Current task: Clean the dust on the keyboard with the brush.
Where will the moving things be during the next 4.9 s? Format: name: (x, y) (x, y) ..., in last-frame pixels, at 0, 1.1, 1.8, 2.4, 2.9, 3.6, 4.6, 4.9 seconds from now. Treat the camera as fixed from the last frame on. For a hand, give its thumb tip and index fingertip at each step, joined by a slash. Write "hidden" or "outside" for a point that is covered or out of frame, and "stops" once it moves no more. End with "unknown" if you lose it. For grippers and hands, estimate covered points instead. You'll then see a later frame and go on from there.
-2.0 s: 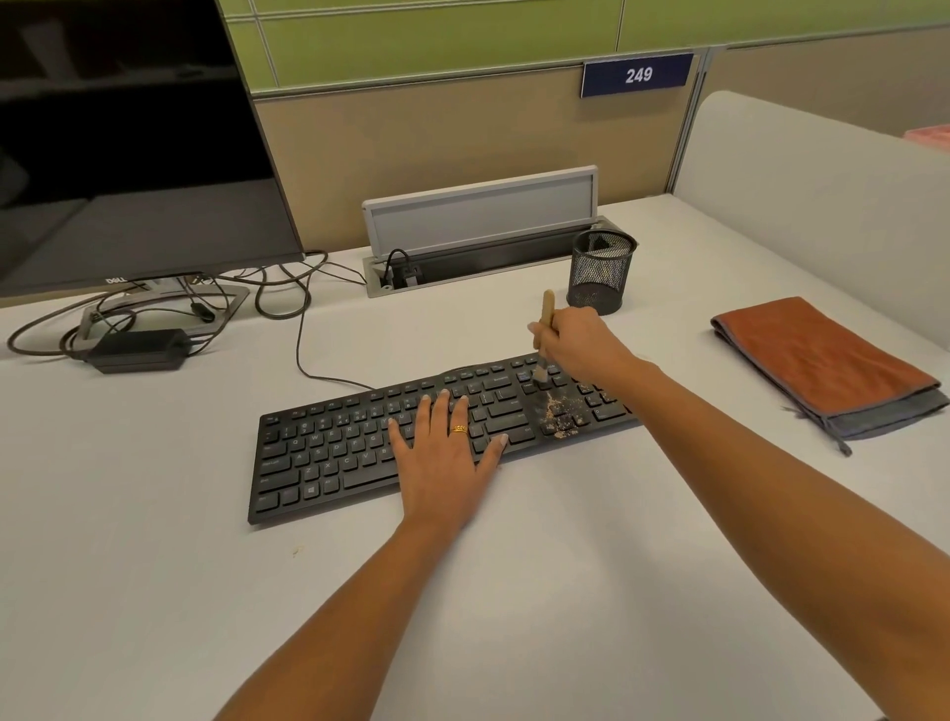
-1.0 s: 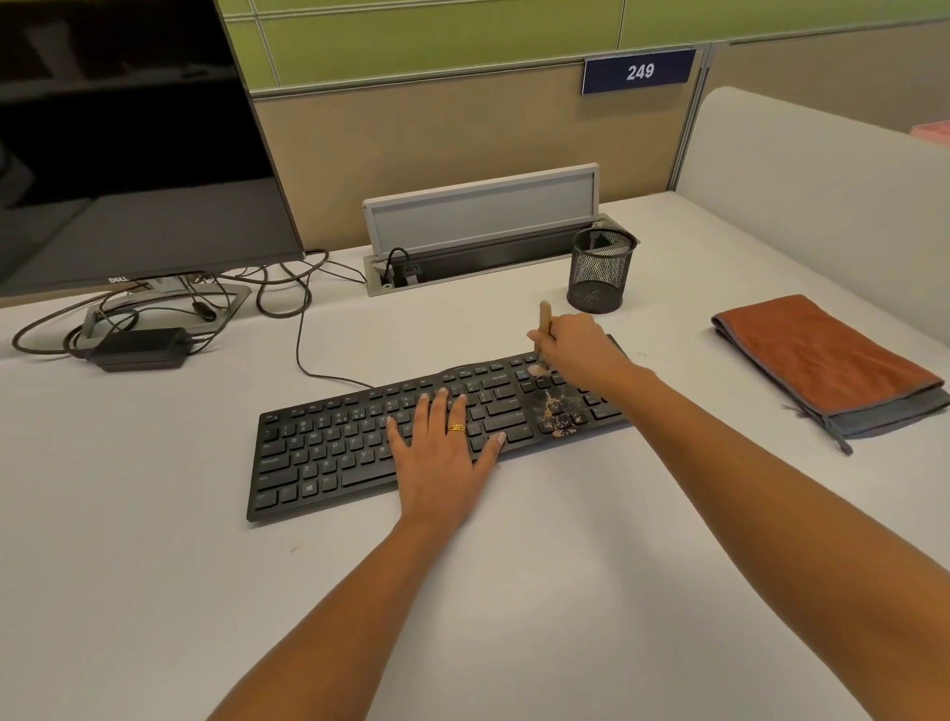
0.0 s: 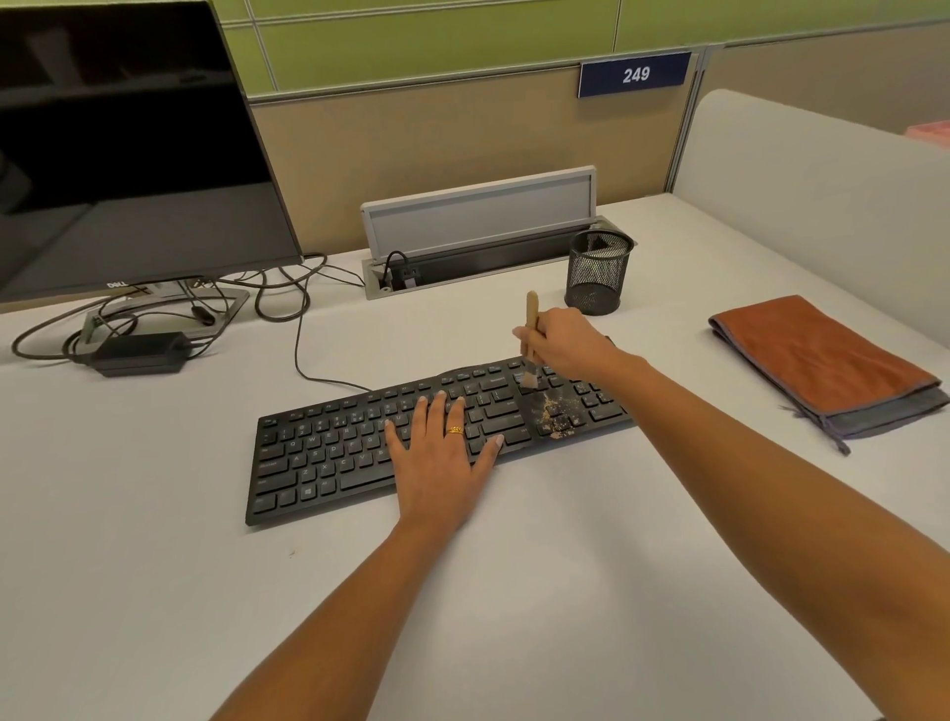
small wooden-handled brush: (530, 340) (555, 333) (550, 334) (556, 325) (564, 339) (559, 337) (526, 358) (526, 341)
right hand: (516, 323)/(529, 345) (538, 312)/(546, 338) (536, 321)/(545, 342) (544, 308)/(551, 330) (549, 325)/(559, 355) (548, 316)/(549, 346) (513, 337)/(528, 360) (515, 324)/(527, 346)

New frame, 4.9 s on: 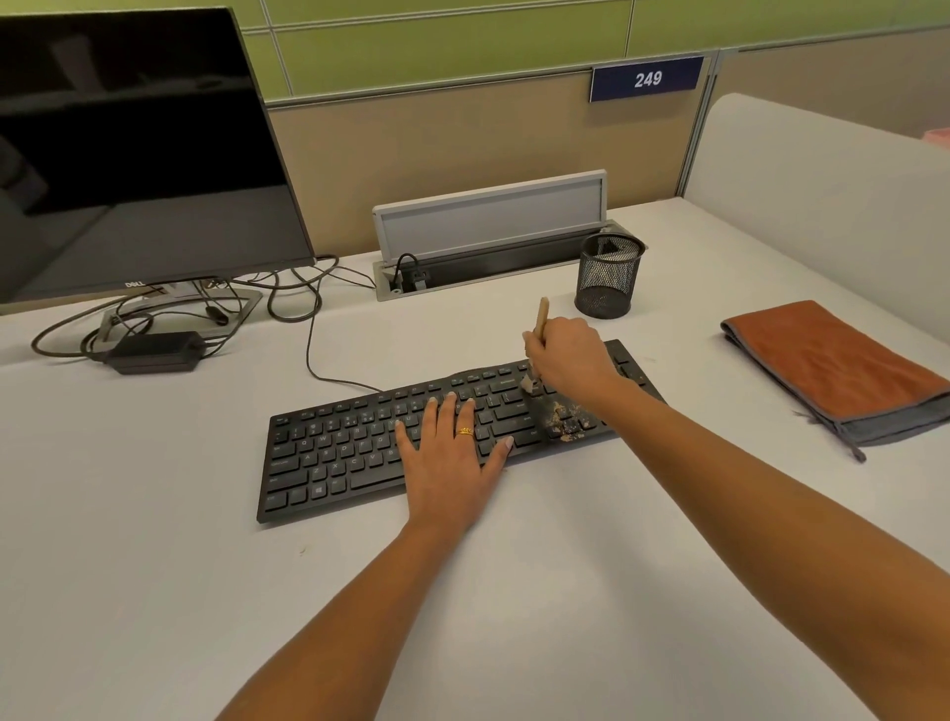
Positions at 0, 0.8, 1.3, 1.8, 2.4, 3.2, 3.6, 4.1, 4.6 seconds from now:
small wooden-handled brush: (536, 343) (541, 338) (540, 351) (544, 360) (539, 361) (549, 347) (538, 355) (557, 351) (554, 351)
right hand: (526, 326)/(537, 349) (530, 324)/(541, 336) (530, 338)/(539, 356) (525, 343)/(535, 363) (524, 350)/(533, 383) (531, 328)/(543, 366) (522, 339)/(535, 370) (543, 327)/(558, 350) (539, 332)/(550, 356)

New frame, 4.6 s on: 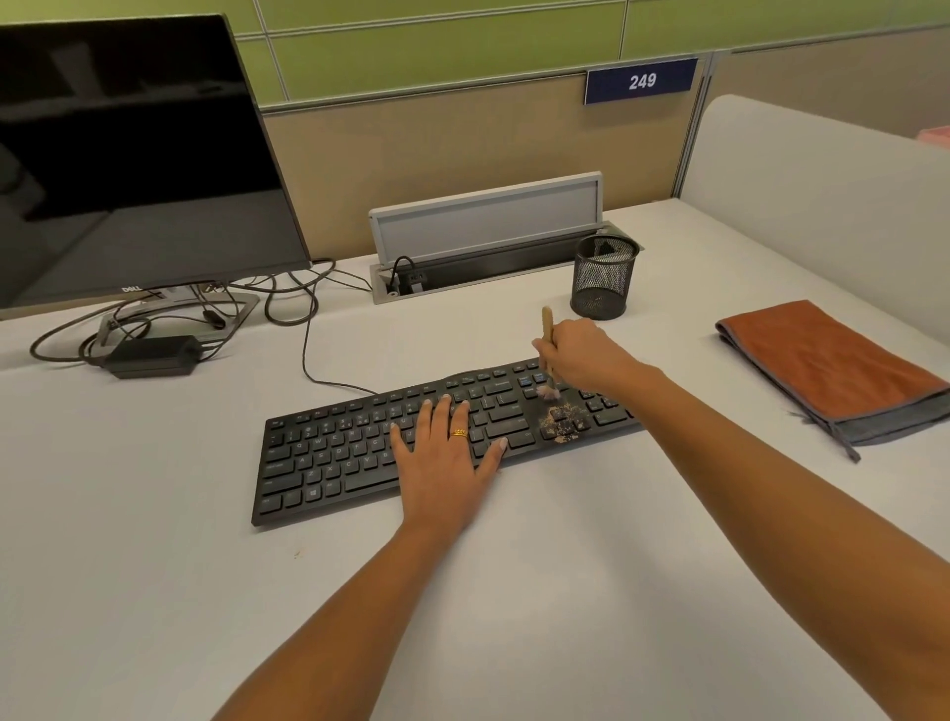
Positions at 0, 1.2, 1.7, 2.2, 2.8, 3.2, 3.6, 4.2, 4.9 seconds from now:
right hand: (532, 333)/(543, 357) (536, 327)/(541, 356) (540, 332)/(550, 358) (531, 333)/(544, 355) (546, 325)/(559, 345) (550, 325)/(562, 346) (544, 331)/(557, 351) (541, 331)/(557, 353) (553, 329)/(567, 352)

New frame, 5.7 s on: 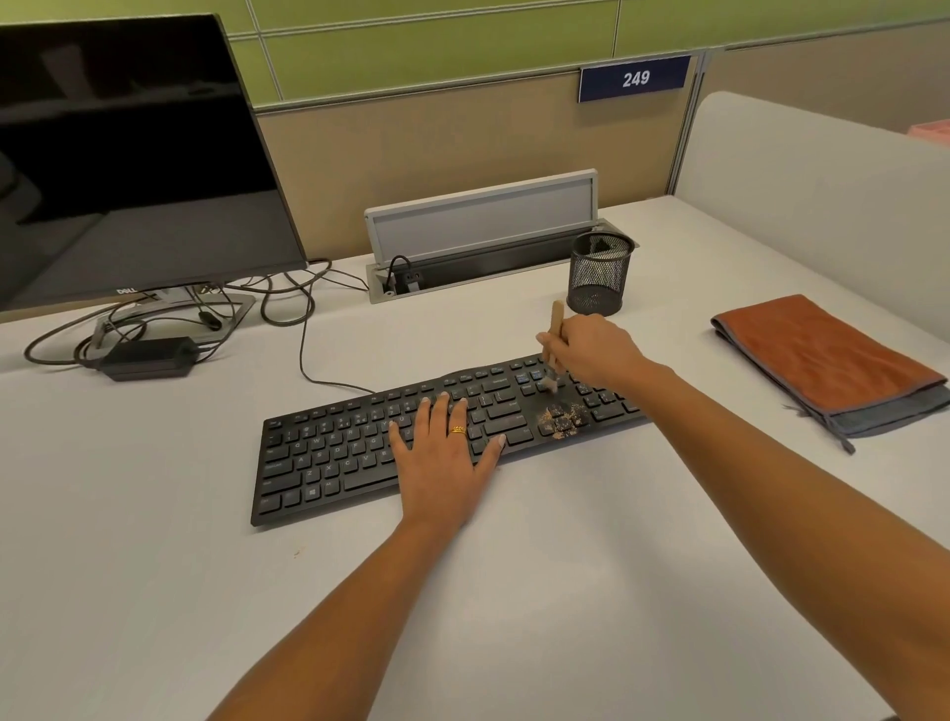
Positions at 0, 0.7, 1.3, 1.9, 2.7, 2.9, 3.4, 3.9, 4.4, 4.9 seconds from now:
small wooden-handled brush: (552, 346) (607, 322) (637, 329) (654, 352) (638, 322) (640, 341) (649, 319) (573, 356) (653, 316) (613, 345)
right hand: (540, 327)/(551, 353) (595, 299)/(601, 324) (636, 310)/(622, 330) (631, 294)/(649, 338) (631, 294)/(630, 324) (630, 299)/(632, 338) (636, 291)/(640, 322) (553, 345)/(559, 362) (637, 313)/(632, 316) (604, 344)/(605, 367)

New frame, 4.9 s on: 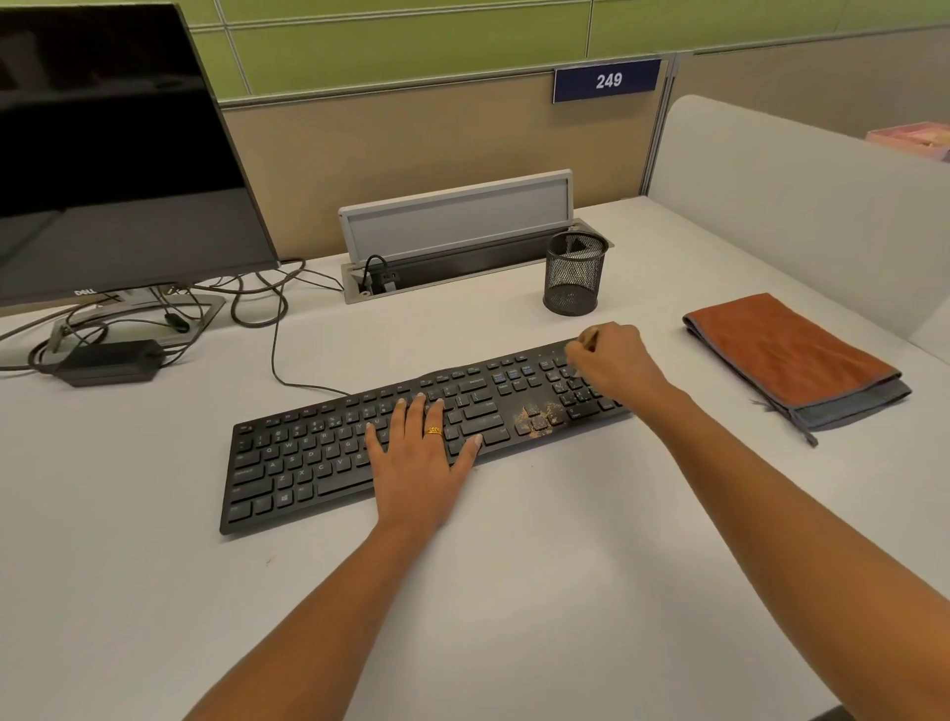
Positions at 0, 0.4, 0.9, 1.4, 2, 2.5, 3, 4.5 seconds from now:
small wooden-handled brush: (586, 343) (601, 332) (563, 368) (602, 363) (591, 330) (617, 358) (595, 332) (614, 339)
right hand: (578, 343)/(579, 366) (600, 316)/(580, 337) (558, 346)/(545, 376) (601, 339)/(594, 371) (585, 318)/(582, 331) (602, 322)/(610, 343) (589, 317)/(582, 344) (614, 316)/(607, 347)

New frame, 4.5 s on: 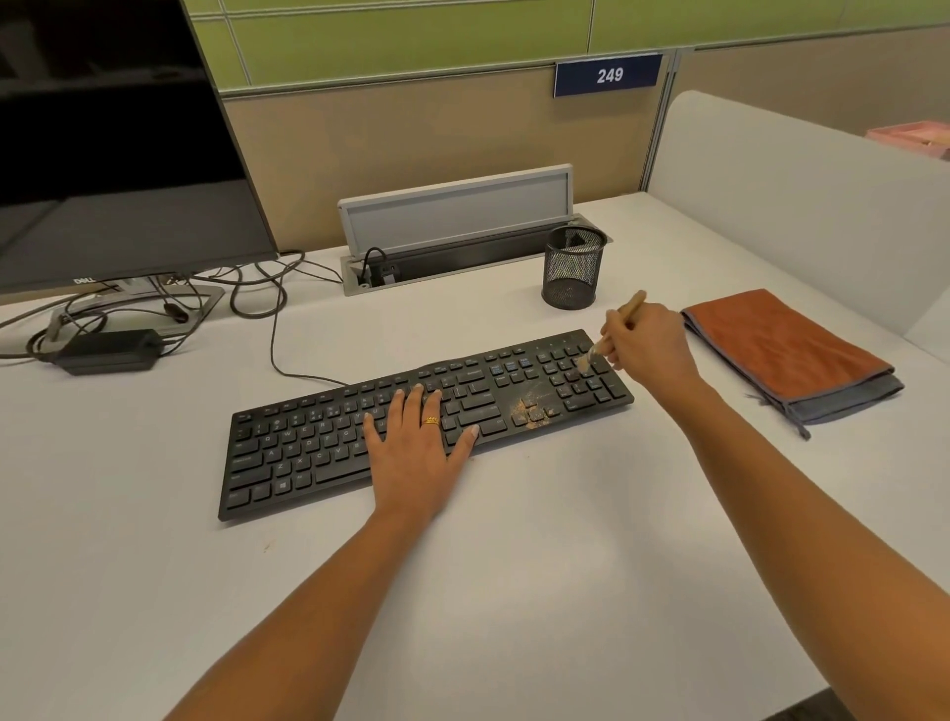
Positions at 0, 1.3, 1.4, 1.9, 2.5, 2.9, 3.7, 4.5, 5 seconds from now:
small wooden-handled brush: (612, 332) (590, 350) (596, 348) (588, 342) (567, 342) (563, 355) (569, 364) (591, 383) (582, 360)
right hand: (612, 309)/(605, 340) (584, 329)/(581, 364) (596, 325)/(589, 357) (586, 319)/(576, 348) (565, 321)/(558, 350) (548, 334)/(549, 364) (558, 334)/(559, 374) (589, 355)/(574, 387) (579, 332)/(563, 364)

